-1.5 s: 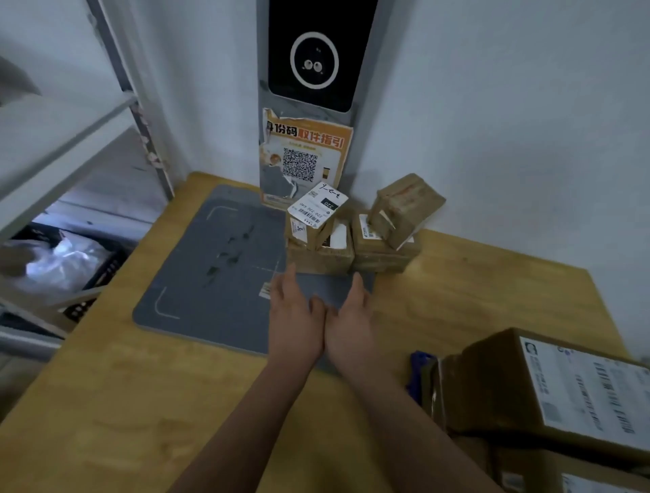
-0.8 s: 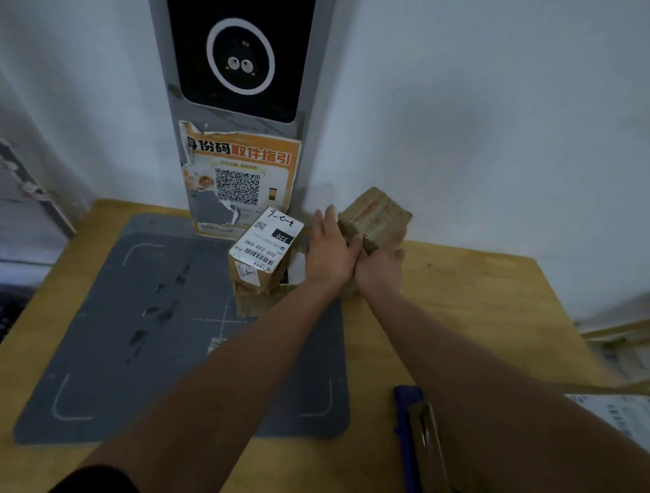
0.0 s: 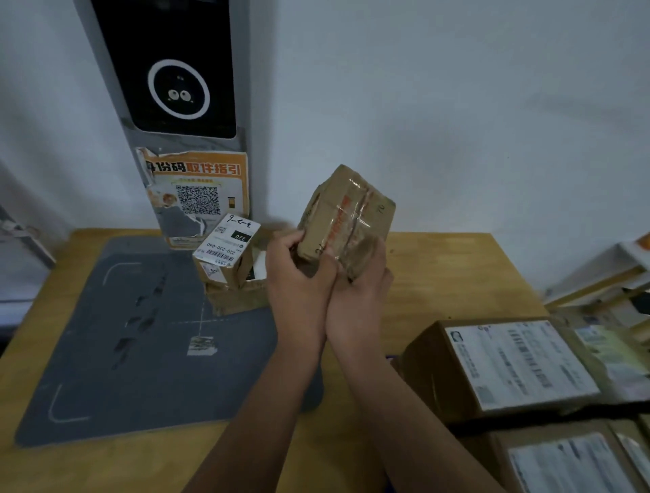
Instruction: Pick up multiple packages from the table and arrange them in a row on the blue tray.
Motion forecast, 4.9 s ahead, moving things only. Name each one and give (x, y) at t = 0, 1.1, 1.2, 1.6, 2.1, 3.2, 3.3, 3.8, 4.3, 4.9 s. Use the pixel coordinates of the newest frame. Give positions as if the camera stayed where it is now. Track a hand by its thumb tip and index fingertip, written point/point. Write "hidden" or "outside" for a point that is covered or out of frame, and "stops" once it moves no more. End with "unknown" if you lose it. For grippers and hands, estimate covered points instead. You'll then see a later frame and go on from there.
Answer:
brown cardboard box with red print: (346, 223) outside outside outside outside outside outside outside outside outside
left hand: (329, 250)/(308, 233) outside outside outside outside outside outside outside outside outside
right hand: (335, 253)/(376, 225) outside outside outside outside outside outside outside outside outside/(629, 338)

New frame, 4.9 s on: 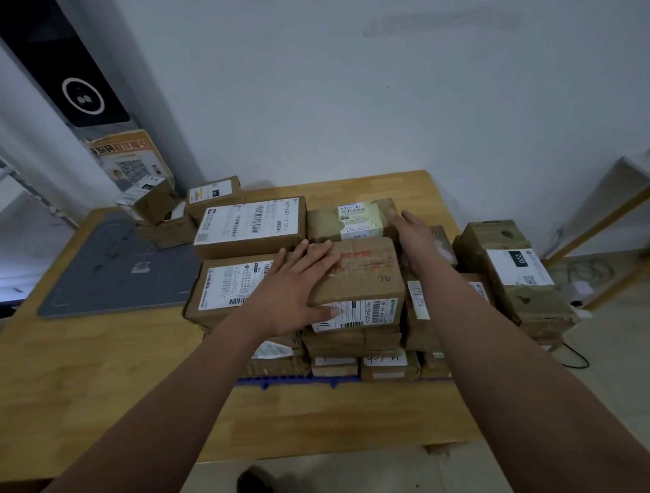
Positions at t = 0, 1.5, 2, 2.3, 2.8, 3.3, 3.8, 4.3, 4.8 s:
left hand: (342, 309)/(338, 248) (347, 307)/(341, 254) (326, 276)/(312, 235) (244, 273)/(234, 236) (110, 252)/(100, 226) (68, 255)/(60, 234) (165, 205)/(156, 184) (195, 213)/(186, 191) (200, 211)/(199, 194)
right hand: (387, 209)/(400, 211) (362, 233)/(371, 220) (341, 233)/(345, 214) (274, 250)/(279, 224) (116, 251)/(103, 198) (63, 252)/(79, 215) (167, 203)/(179, 170) (206, 203)/(221, 180) (216, 198)/(243, 188)

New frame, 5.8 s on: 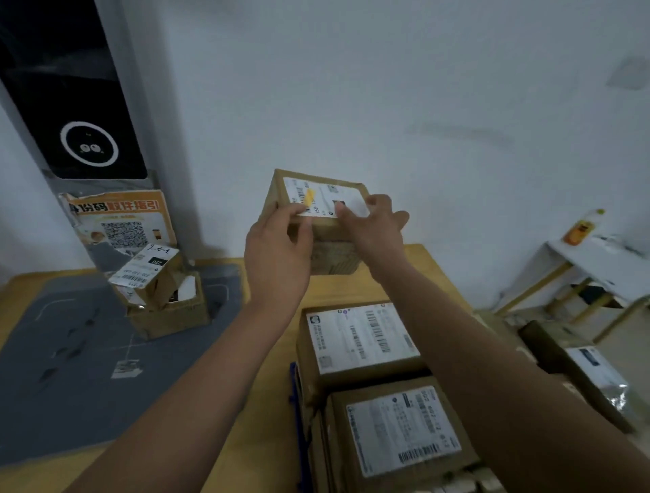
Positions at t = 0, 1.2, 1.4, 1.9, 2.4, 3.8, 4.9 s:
cardboard box with yellow-marked 150 label: (321, 217) (569, 295) (559, 301) (554, 307) (552, 309) (538, 325) (529, 325)
left hand: (304, 215)/(304, 203) (575, 292)/(558, 275) (566, 297)/(550, 282) (564, 300)/(552, 287) (559, 302)/(552, 289) (537, 315)/(532, 304) (506, 313)/(503, 298)
right hand: (339, 199)/(367, 198) (620, 282)/(622, 270) (608, 288)/(609, 277) (601, 296)/(600, 288) (598, 298)/(597, 290) (581, 314)/(579, 304) (580, 320)/(580, 306)

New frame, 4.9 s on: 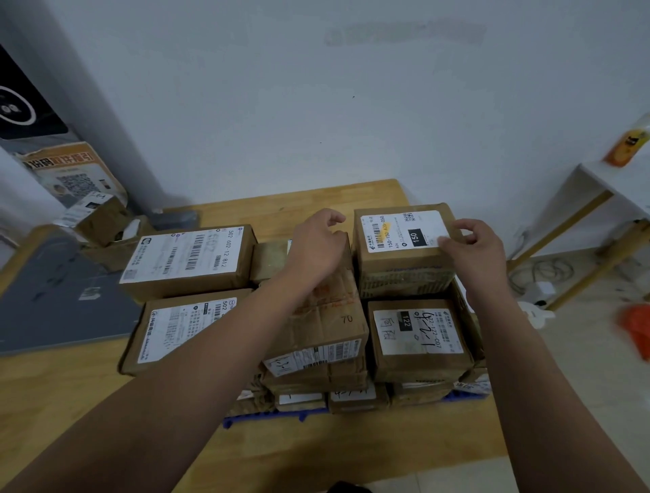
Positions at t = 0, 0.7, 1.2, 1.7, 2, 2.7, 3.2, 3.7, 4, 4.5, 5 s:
left hand: (336, 229)/(343, 214) (352, 246)/(350, 226) (366, 255)/(359, 222) (361, 241)/(353, 211) (350, 232)/(341, 202) (210, 255)/(204, 223) (99, 270)/(98, 244) (96, 272)/(111, 256) (56, 276)/(74, 264) (62, 267)/(73, 254) (96, 259)/(101, 236)
right hand: (442, 235)/(451, 220) (422, 236)/(437, 212) (421, 237)/(433, 218) (410, 235)/(420, 218) (403, 226)/(409, 207) (276, 250)/(281, 209) (165, 253)/(176, 222) (117, 250)/(134, 224) (69, 258)/(81, 231) (75, 255)/(87, 246) (138, 253)/(150, 234)

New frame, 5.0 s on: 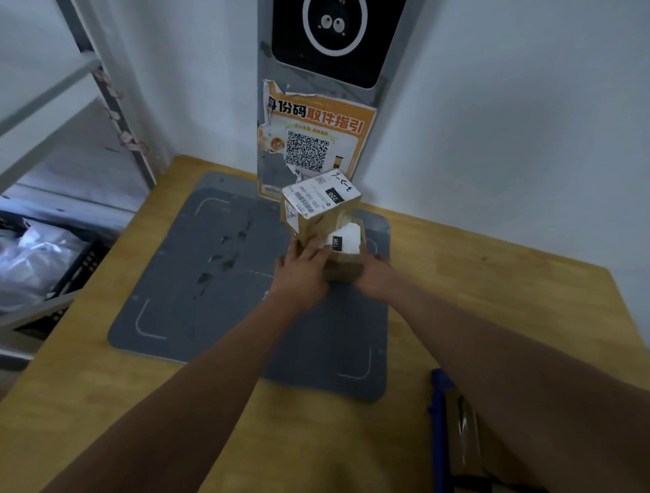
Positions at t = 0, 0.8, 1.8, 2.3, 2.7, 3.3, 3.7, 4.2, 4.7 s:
taped cardboard box with 15H label: (335, 254) (348, 281) outside outside outside outside outside outside outside
left hand: (321, 277)/(328, 243) (339, 286)/(325, 254) outside unknown
right hand: (352, 275)/(356, 246) (368, 276)/(381, 273) outside outside outside outside outside outside outside

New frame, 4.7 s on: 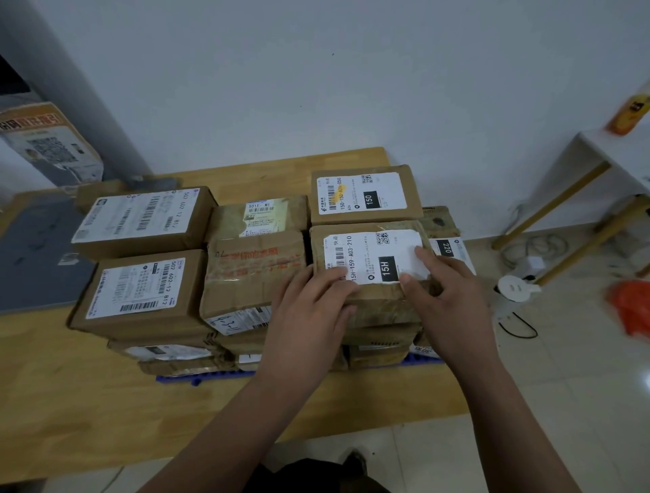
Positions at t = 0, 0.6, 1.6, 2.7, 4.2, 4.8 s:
taped cardboard box with 15H label: (371, 268) (367, 271) (365, 272) (355, 266) hidden hidden
left hand: (348, 311)/(351, 286) (344, 312)/(346, 284) (336, 326)/(340, 281) (221, 266)/(222, 232) outside (30, 199)/(30, 183)
right hand: (408, 270)/(420, 242) (399, 273)/(421, 240) (382, 299)/(407, 247) (306, 268)/(306, 232) outside (43, 192)/(42, 171)

